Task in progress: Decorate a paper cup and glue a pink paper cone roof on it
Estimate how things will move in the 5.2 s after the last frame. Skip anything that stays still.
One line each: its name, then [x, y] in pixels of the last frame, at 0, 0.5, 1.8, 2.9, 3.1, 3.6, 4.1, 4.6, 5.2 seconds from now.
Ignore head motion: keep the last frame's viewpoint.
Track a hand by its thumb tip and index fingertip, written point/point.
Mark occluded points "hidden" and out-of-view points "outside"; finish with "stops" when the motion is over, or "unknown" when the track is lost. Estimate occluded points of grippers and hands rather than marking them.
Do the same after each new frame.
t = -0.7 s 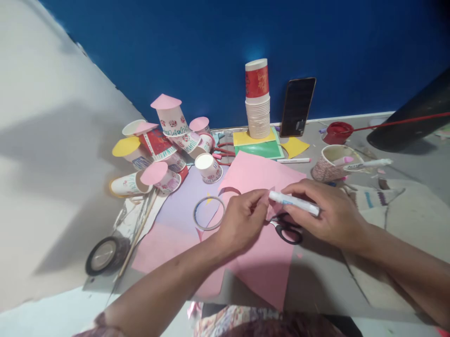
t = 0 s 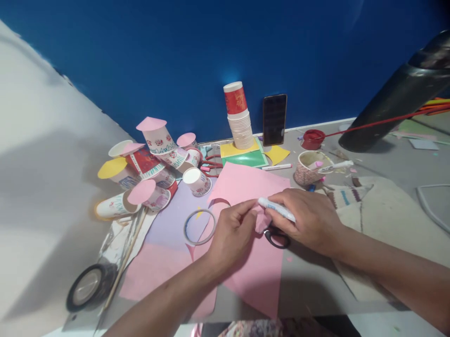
pink paper cone: [261, 220] [261, 223] [262, 220] [260, 221] [261, 221] [258, 216] [254, 203] [259, 211] [262, 214]
white glue stick: [277, 210] [276, 215] [279, 207] [278, 215] [279, 202] [282, 200] [279, 187] [274, 192] [272, 195]
left hand: [260, 208]/[273, 213] [259, 212]/[275, 217] [259, 210]/[266, 204] [256, 213]/[256, 199] [257, 212]/[257, 196] [253, 212]/[251, 194] [251, 197]/[248, 192] [259, 203]/[259, 200] [263, 204]/[264, 210]
right hand: [269, 207]/[270, 205] [267, 213]/[269, 209] [270, 205]/[272, 204] [268, 211]/[269, 208] [270, 202]/[272, 201] [271, 198]/[269, 194] [269, 194]/[265, 190] [267, 198]/[266, 203] [267, 201]/[265, 207]

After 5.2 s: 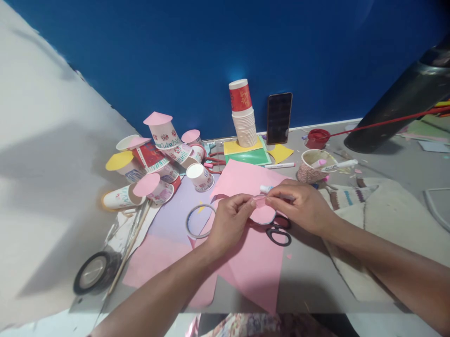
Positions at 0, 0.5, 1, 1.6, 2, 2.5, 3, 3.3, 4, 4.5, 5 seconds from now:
pink paper cone: [262, 211] [262, 212] [261, 210] [255, 205] [254, 205] [257, 209] stops
white glue stick: [273, 192] [271, 193] [273, 188] [275, 191] [280, 209] [275, 219] [278, 215] [282, 212] [286, 187] [284, 187] [283, 197]
left hand: [263, 200]/[265, 206] [261, 202]/[265, 208] [265, 206]/[261, 199] [263, 208]/[264, 202] [256, 206]/[252, 194] [257, 210]/[258, 199] [256, 210]/[257, 195] [254, 209]/[254, 194] [259, 203]/[256, 194] [260, 207]/[255, 197] [263, 207]/[256, 203]
right hand: [268, 198]/[266, 203] [268, 200]/[267, 206] [269, 197]/[267, 202] [273, 199]/[264, 201] [271, 210]/[265, 208] [267, 216]/[263, 218] [270, 212]/[265, 215] [273, 207]/[269, 210] [277, 190]/[271, 183] [275, 188]/[273, 186] [270, 198]/[271, 204]

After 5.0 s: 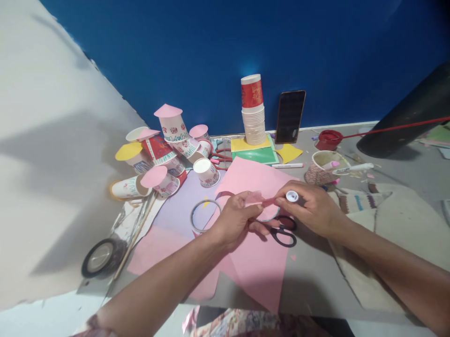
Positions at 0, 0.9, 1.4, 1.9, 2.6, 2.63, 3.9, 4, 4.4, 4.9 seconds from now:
pink paper cone: [263, 206] [268, 223] [270, 225] [272, 233] [271, 227] [271, 227] [270, 222] stops
white glue stick: [291, 197] [285, 205] [285, 207] [286, 211] [289, 208] stops
left hand: [270, 206]/[262, 201] [282, 217]/[276, 228] [280, 216]/[273, 234] [282, 221]/[277, 244] [274, 216]/[265, 225] [274, 216]/[265, 225] [270, 211]/[272, 217] [271, 211]/[271, 219] [273, 212]/[269, 224] [270, 211]/[272, 224]
right hand: [277, 197]/[278, 203] [272, 208]/[278, 214] [273, 209]/[279, 217] [273, 215]/[272, 220] [274, 213]/[276, 217] [274, 213]/[276, 217] [274, 211]/[284, 222] stops

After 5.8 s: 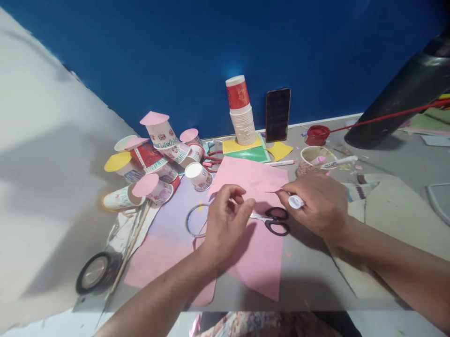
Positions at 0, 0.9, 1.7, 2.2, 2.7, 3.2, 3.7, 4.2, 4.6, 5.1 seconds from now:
pink paper cone: [263, 192] [261, 200] [263, 202] [264, 203] [264, 201] [263, 202] [264, 200] [264, 198] [265, 191] [259, 198]
left hand: [257, 198]/[248, 196] [265, 206]/[262, 213] [271, 213]/[264, 217] [271, 212]/[266, 218] [273, 213]/[269, 216] [272, 213]/[268, 216] [262, 201]/[261, 211] [263, 203]/[261, 211] [272, 218]/[250, 187] [256, 195]/[259, 198]
right hand: [278, 192]/[281, 199] [267, 207]/[289, 214] [267, 211]/[285, 217] [269, 211]/[285, 217] [267, 208]/[283, 214] [266, 209]/[282, 215] [267, 208]/[285, 215] [268, 198]/[285, 207] [271, 191]/[287, 202] [273, 184]/[272, 206]

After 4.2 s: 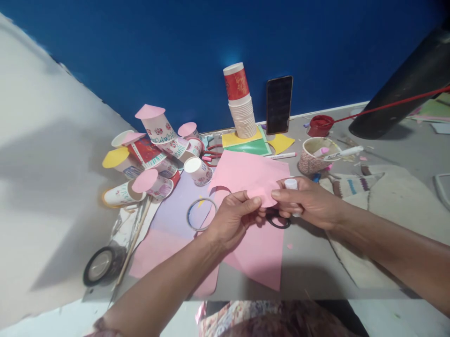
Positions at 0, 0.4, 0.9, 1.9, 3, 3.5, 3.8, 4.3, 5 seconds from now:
pink paper cone: [264, 192] [265, 185] [259, 192] [261, 204] [257, 205] [260, 206] stops
white glue stick: [292, 190] [295, 187] [293, 193] [287, 197] [273, 202] [272, 206] [274, 202] [274, 201] [278, 190]
left hand: [263, 197]/[261, 205] [272, 212]/[249, 181] [256, 189]/[259, 192] [263, 196]/[267, 193] [267, 208]/[268, 192] [268, 203]/[277, 205] [261, 195]/[269, 192] [262, 194]/[270, 193] [262, 200]/[265, 202]
right hand: [268, 192]/[286, 201] [271, 185]/[288, 195] [273, 178]/[272, 199] [266, 198]/[283, 211] [261, 210]/[259, 197] [261, 207]/[265, 199] [265, 203]/[264, 198] [265, 204]/[265, 197] [267, 191]/[265, 188]

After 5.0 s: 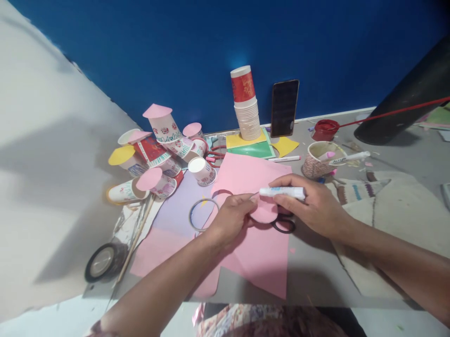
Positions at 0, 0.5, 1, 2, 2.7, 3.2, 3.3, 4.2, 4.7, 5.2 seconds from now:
white glue stick: [283, 193] [281, 199] [285, 204] [294, 189] [277, 203] [275, 208] [275, 208] [278, 204] [289, 177] [285, 181]
left hand: [266, 202]/[269, 205] [262, 200]/[262, 187] [265, 204]/[266, 192] [267, 205]/[266, 215] [267, 203]/[276, 208] [257, 200]/[247, 217] [257, 200]/[249, 219] [256, 200]/[248, 217] [257, 197]/[248, 213] [254, 196]/[250, 198]
right hand: [271, 194]/[269, 191] [269, 201]/[268, 194] [273, 206]/[271, 197] [282, 191]/[279, 188] [268, 205]/[268, 198] [267, 211]/[265, 205] [267, 209]/[267, 202] [268, 206]/[267, 200] [281, 177]/[277, 171] [273, 188]/[272, 177]

